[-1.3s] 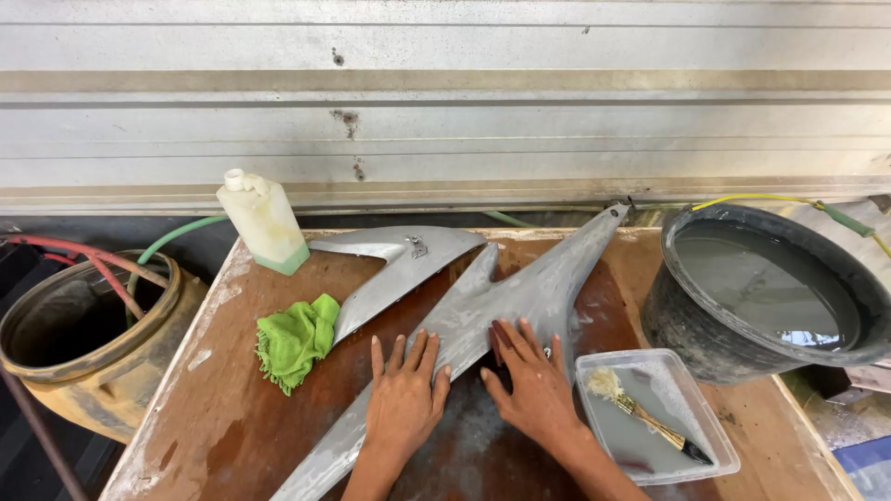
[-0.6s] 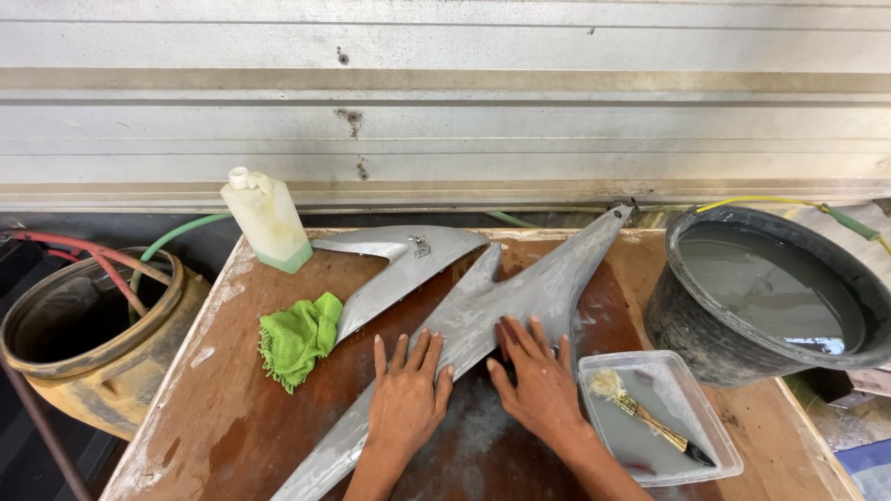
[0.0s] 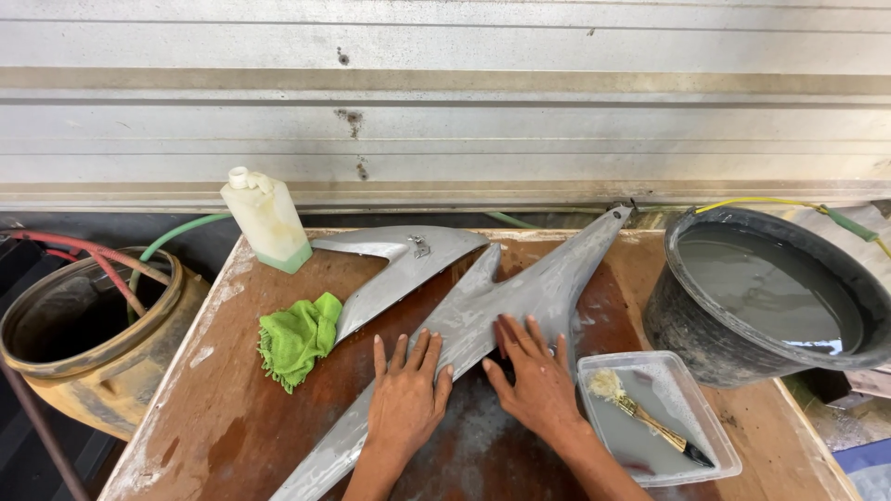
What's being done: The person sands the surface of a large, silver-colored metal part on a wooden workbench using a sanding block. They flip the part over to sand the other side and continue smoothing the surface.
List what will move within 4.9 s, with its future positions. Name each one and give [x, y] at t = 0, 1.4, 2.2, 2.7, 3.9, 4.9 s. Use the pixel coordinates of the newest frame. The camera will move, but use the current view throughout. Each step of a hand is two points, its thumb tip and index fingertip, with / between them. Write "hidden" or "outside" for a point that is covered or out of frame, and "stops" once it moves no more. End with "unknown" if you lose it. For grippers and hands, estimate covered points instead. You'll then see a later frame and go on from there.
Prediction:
dark red sandpaper piece: [500, 337] [510, 334] [510, 336] [513, 339] hidden [579, 365]
left hand: [450, 369]/[434, 339] [450, 370]/[434, 339] [450, 370]/[434, 338] [449, 369]/[434, 339] [605, 434]/[602, 387] [550, 383]/[543, 345]
right hand: [489, 366]/[502, 325] [495, 360]/[512, 324] [496, 366]/[512, 327] [504, 369]/[514, 331] [628, 412]/[626, 407] [576, 383]/[567, 358]

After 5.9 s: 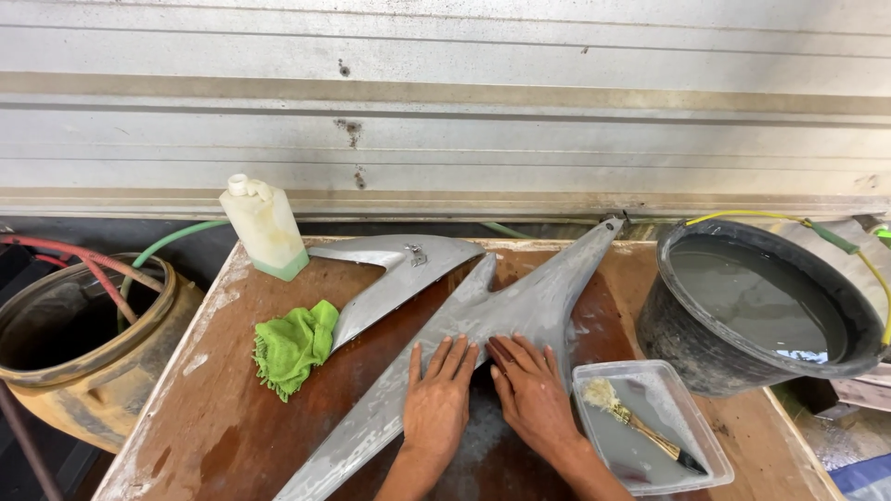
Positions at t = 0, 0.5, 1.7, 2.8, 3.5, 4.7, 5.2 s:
dark red sandpaper piece: [496, 351] [503, 346] [498, 350] [498, 344] [504, 339] stops
right hand: [496, 375]/[491, 348] [506, 364]/[503, 341] [497, 375]/[496, 342] [501, 366]/[499, 339] [503, 359]/[503, 330] [506, 364]/[505, 333] [509, 356]/[510, 328]

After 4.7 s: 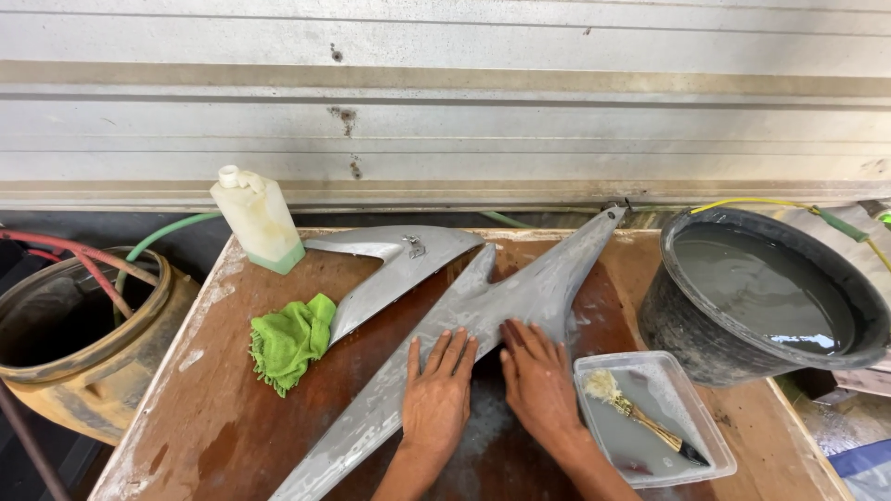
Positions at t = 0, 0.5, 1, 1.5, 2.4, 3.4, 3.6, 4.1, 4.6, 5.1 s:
dark red sandpaper piece: [507, 335] [510, 331] [492, 346] [507, 339] [486, 351] [468, 345] [482, 334] [481, 335] [495, 326] [494, 332]
left hand: [464, 378]/[469, 338] [463, 377]/[470, 340] [464, 378]/[468, 339] [463, 378]/[469, 340] [463, 377]/[459, 331] [457, 382]/[443, 329] stops
right hand: [506, 357]/[506, 326] [510, 349]/[510, 321] [489, 376]/[492, 338] [505, 362]/[506, 329] [488, 381]/[484, 341] [484, 361]/[480, 328] [483, 357]/[479, 327] [482, 354]/[478, 324] [489, 350]/[496, 317] [483, 360]/[497, 324]

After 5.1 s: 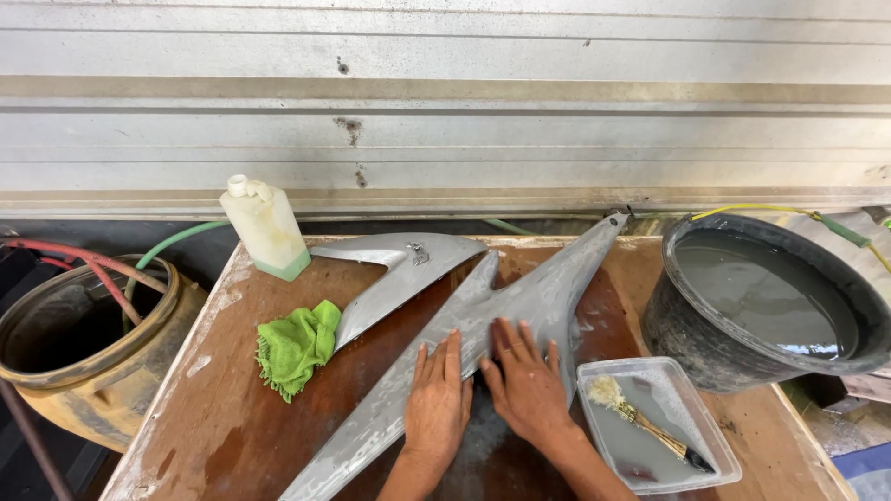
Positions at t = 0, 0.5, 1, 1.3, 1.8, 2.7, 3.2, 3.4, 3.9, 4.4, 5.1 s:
dark red sandpaper piece: [497, 337] [501, 342] [511, 338] [488, 359] [517, 339] [490, 353] [507, 339] [532, 333] stops
left hand: [463, 383]/[450, 332] [465, 383]/[452, 335] [466, 381]/[453, 335] [466, 380]/[454, 335] [466, 382]/[455, 334] [467, 381]/[456, 334] [468, 382]/[457, 335] [469, 381]/[465, 340] [482, 383]/[479, 335] [513, 363]/[512, 321] [485, 387]/[476, 331]
right hand: [486, 365]/[499, 329] [486, 373]/[508, 335] [494, 364]/[515, 330] [479, 389]/[486, 345] [503, 365]/[520, 331] [483, 386]/[489, 341] [497, 363]/[509, 324] [521, 355]/[530, 325] [520, 365]/[528, 326] stops

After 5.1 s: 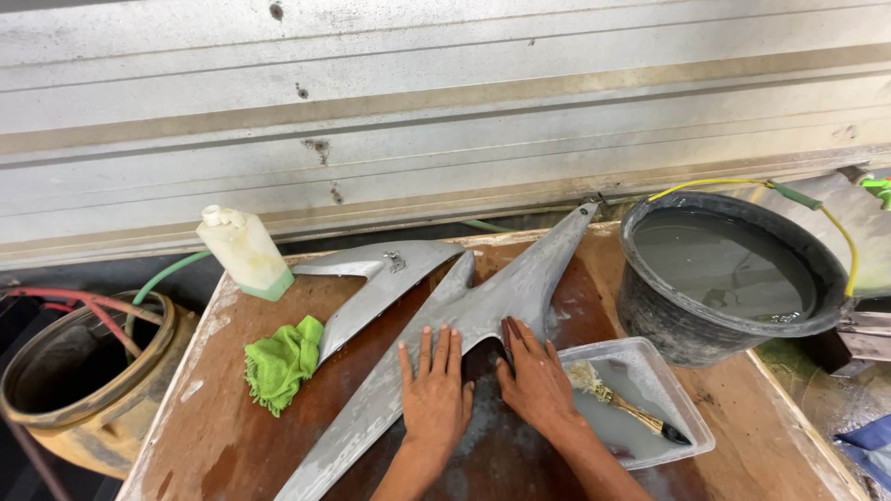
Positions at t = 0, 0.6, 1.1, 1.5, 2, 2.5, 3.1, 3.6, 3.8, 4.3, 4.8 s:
dark red sandpaper piece: [507, 334] [507, 332] [507, 333] [475, 345] [409, 400] [397, 413] [398, 407] [393, 412] [356, 449] [356, 443] [372, 420]
left hand: [468, 387]/[452, 334] [421, 436]/[392, 380] [461, 414]/[434, 361] [407, 469]/[370, 412] [364, 463]/[338, 428] [368, 459]/[337, 423] [368, 458]/[331, 424] [368, 460]/[332, 424] [353, 475]/[320, 428] [347, 473]/[316, 430] [347, 469]/[317, 429]
right hand: [503, 365]/[510, 322] [499, 364]/[508, 324] [498, 368]/[507, 324] [471, 381]/[475, 334] [413, 440]/[404, 389] [397, 452]/[394, 402] [396, 442]/[393, 394] [389, 455]/[386, 406] [360, 491]/[350, 442] [359, 482]/[352, 436] [365, 453]/[368, 411]

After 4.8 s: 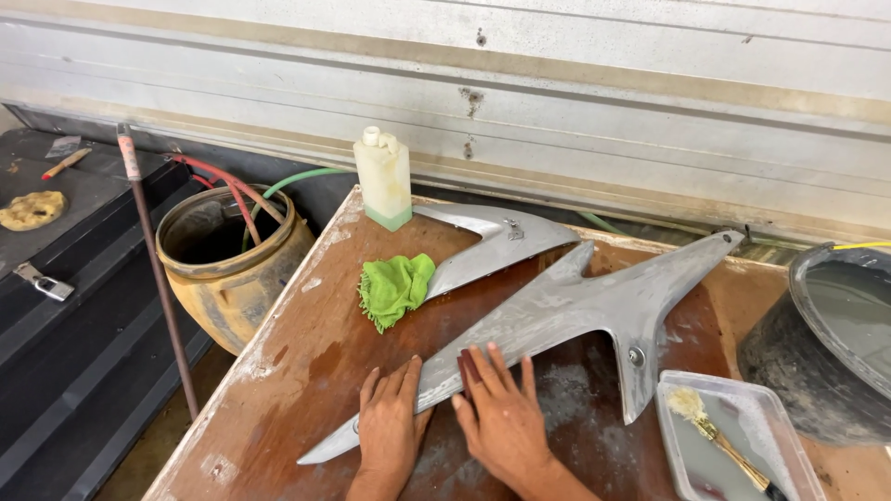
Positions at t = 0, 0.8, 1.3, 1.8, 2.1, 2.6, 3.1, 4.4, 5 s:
dark red sandpaper piece: [468, 369] [507, 355] [505, 360] [554, 345] [527, 363] [556, 352] [575, 347] [548, 362] [557, 348]
left hand: [428, 404]/[413, 358] [426, 408]/[412, 363] [471, 414]/[456, 363] [495, 378]/[498, 335] stops
right hand: [456, 396]/[465, 359] [496, 383]/[505, 339] [499, 392]/[502, 350] [533, 373]/[558, 332] [512, 399]/[527, 351] [533, 378]/[563, 333] [548, 376]/[581, 335] [526, 399]/[552, 347] [549, 381]/[562, 333]

